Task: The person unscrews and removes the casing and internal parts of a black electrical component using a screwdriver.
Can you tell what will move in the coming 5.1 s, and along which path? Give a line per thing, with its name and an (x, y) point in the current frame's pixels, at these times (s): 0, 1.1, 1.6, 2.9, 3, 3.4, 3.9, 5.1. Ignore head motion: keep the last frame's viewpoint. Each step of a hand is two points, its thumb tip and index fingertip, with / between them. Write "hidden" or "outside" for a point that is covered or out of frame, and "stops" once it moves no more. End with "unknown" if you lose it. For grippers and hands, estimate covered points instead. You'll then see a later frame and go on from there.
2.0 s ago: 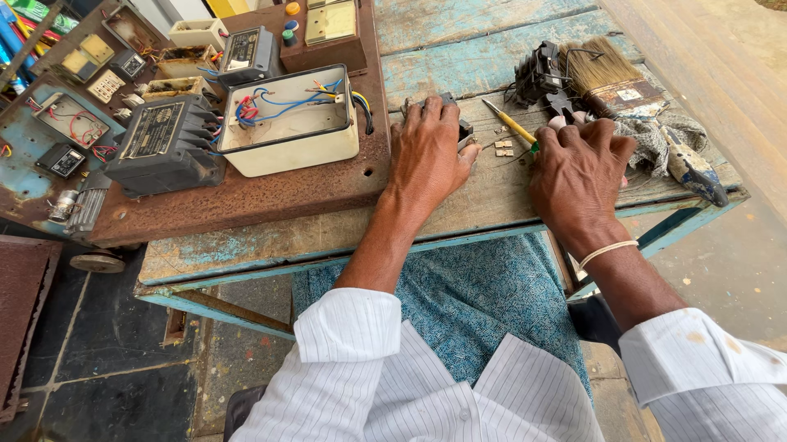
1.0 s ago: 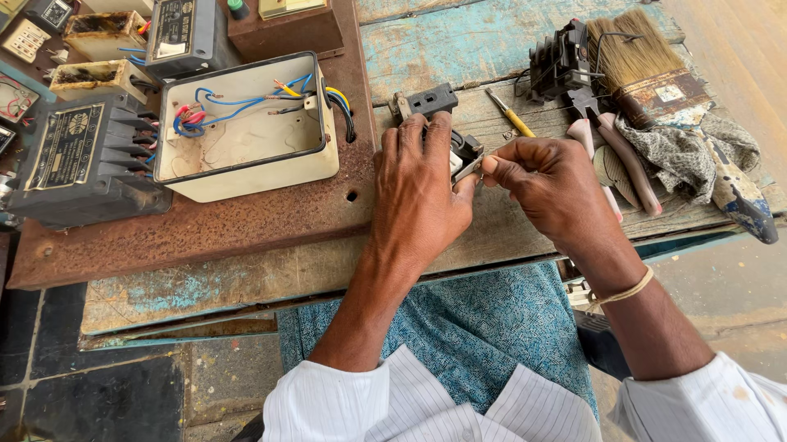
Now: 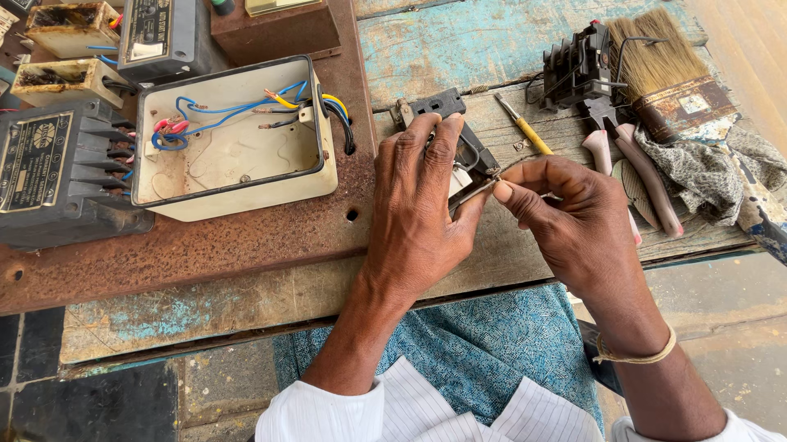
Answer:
black contactor with white coil: (462, 167) (468, 156) (461, 155) (461, 148) stops
grey metal base plate: (473, 190) (478, 179) (472, 180) (477, 168) stops
left hand: (483, 195)/(456, 115) (479, 187)/(460, 107) (485, 187)/(454, 103) (480, 182)/(454, 89) (477, 184)/(451, 89) (477, 178)/(440, 87) (478, 177)/(438, 92) (477, 177)/(436, 94)
right hand: (498, 191)/(501, 185) (501, 183)/(499, 183) (571, 153)/(567, 152) (496, 179)/(501, 172) (497, 183)/(503, 173) (497, 181)/(504, 174) (502, 186)/(501, 177) (495, 182)/(505, 167)

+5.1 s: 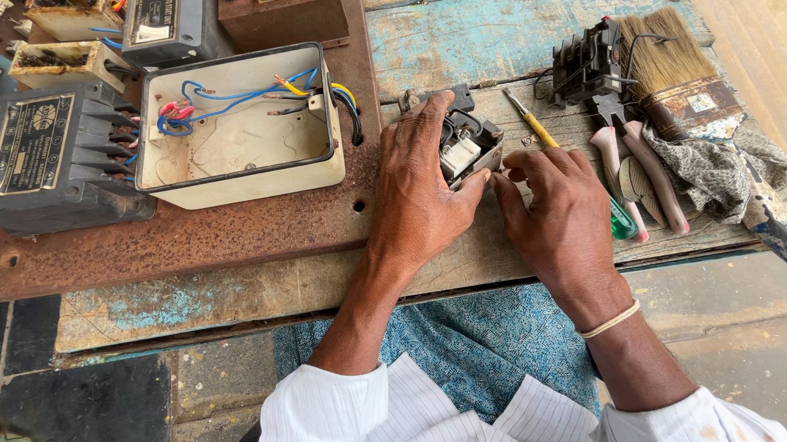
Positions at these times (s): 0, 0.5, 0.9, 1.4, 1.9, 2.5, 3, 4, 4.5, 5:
grey metal base plate: (482, 165) (482, 164) (483, 164) (484, 165) (483, 163) (483, 162) (483, 163) (484, 166) (481, 175) (478, 189)
left hand: (483, 176)/(446, 91) (484, 176)/(445, 93) (484, 177)/(445, 93) (483, 177)/(444, 96) (484, 176)/(445, 95) (483, 175)/(446, 97) (483, 177)/(444, 97) (485, 180)/(445, 100) (487, 191)/(451, 100) (440, 221)/(418, 130)
right hand: (500, 182)/(511, 167) (501, 179)/(507, 176) (501, 183)/(507, 175) (501, 179)/(509, 176) (505, 182)/(512, 177) (500, 179)/(507, 177) (501, 180)/(511, 175) (564, 184)/(581, 176) (550, 205)/(564, 194) (492, 222)/(496, 208)

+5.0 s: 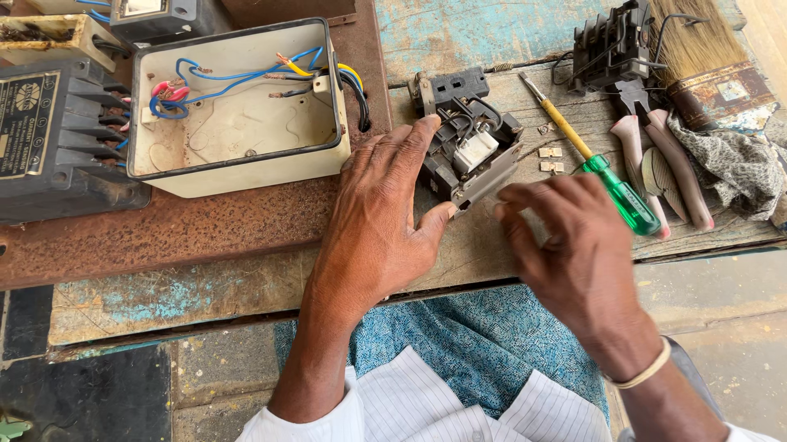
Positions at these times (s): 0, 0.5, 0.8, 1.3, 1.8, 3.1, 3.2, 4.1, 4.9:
right hand: (502, 214)/(507, 200) (460, 213)/(469, 203) (454, 204)/(464, 200) (450, 203)/(465, 202) (450, 206)/(462, 205) (451, 207)/(467, 205) (455, 200)/(468, 210) (453, 201)/(467, 203) (453, 206)/(470, 218)

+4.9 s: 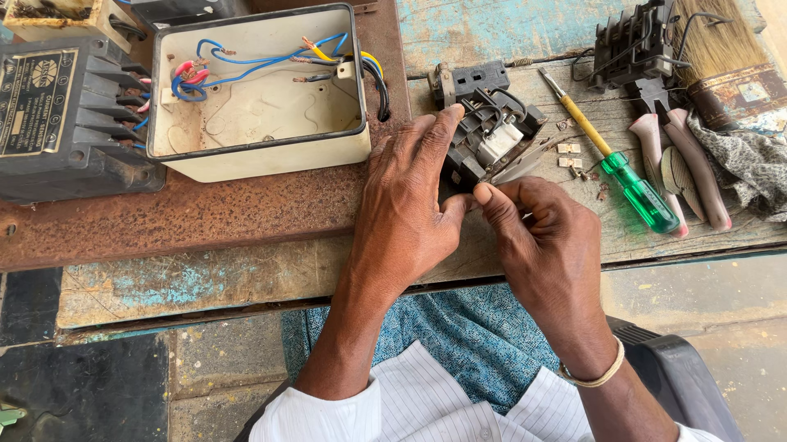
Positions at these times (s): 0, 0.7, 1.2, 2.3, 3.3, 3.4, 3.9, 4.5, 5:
black contactor with white coil: (491, 138) (490, 138) (491, 139) (519, 116) (528, 110) stops
left hand: (460, 196)/(453, 106) (481, 199)/(454, 102) (492, 193)/(455, 100) (546, 140)/(504, 91) (571, 139)/(509, 72) stops
right hand: (477, 197)/(492, 210) (557, 190)/(577, 186) (589, 186)/(612, 175) (519, 184)/(534, 177) (531, 165)/(542, 170) (531, 171)/(541, 170) (537, 172)/(544, 165) (534, 173)/(538, 174) (538, 175)/(539, 179)

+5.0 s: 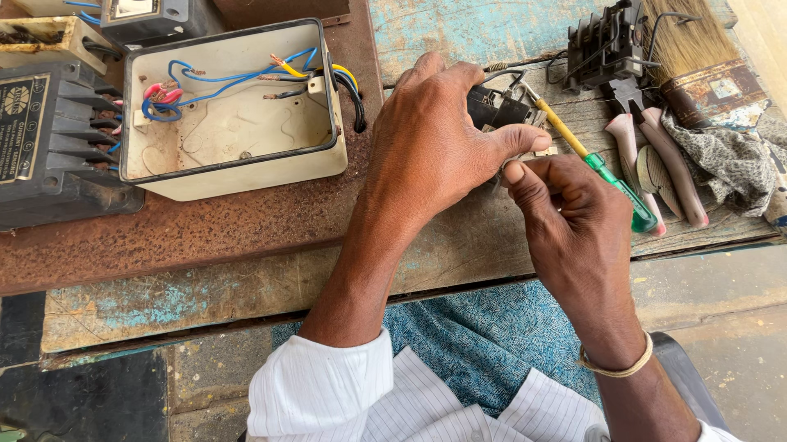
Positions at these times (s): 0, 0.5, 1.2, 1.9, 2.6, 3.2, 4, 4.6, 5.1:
black contactor with white coil: (497, 117) (498, 116) (496, 117) (486, 125) (475, 164) (469, 180) (478, 179) (459, 158) (439, 142)
grey metal base plate: hidden hidden hidden (500, 185) (514, 170) (521, 203) (540, 203) (535, 169) (515, 160)
left hand: (546, 146)/(478, 77) (546, 147)/(478, 77) (544, 147)/(477, 81) (537, 168)/(468, 84) (505, 222)/(451, 124) (486, 225)/(449, 162) (471, 239)/(462, 123) (467, 211)/(441, 107) (459, 189)/(419, 101)
right hand: (512, 181)/(514, 186) (509, 178)/(515, 180) (508, 181)/(514, 181) (569, 198)/(588, 198) (473, 248)/(546, 136) (480, 253)/(544, 158) (509, 264)/(572, 168) (500, 223)/(571, 142) (490, 222)/(545, 137)

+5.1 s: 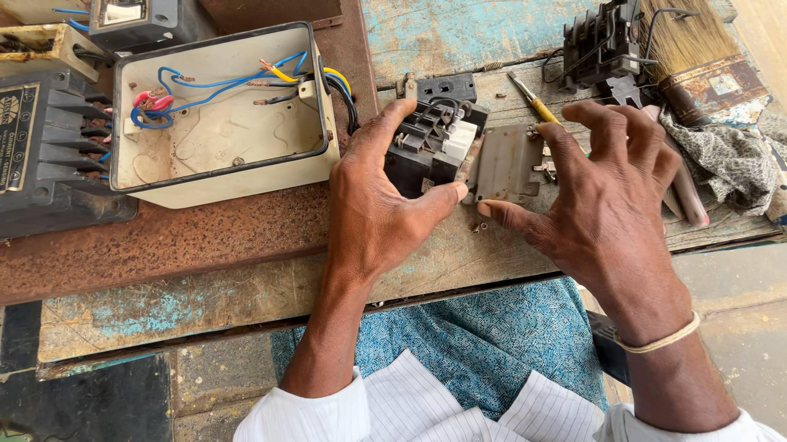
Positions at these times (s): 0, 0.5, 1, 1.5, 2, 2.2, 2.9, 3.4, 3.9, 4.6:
grey metal base plate: (508, 163) (491, 169) stops
small metal nut and washer: (481, 227) (481, 227) (474, 232) (540, 205) (555, 197) (555, 197) hidden hidden hidden hidden
right hand: (486, 224)/(541, 138) (493, 215)/(522, 158) (487, 250)/(477, 225) (542, 216)/(543, 203) (595, 202)/(599, 186) (583, 209)/(583, 188) (484, 224)/(489, 124) (465, 238)/(501, 98) (447, 213)/(500, 129) (459, 220)/(504, 133)

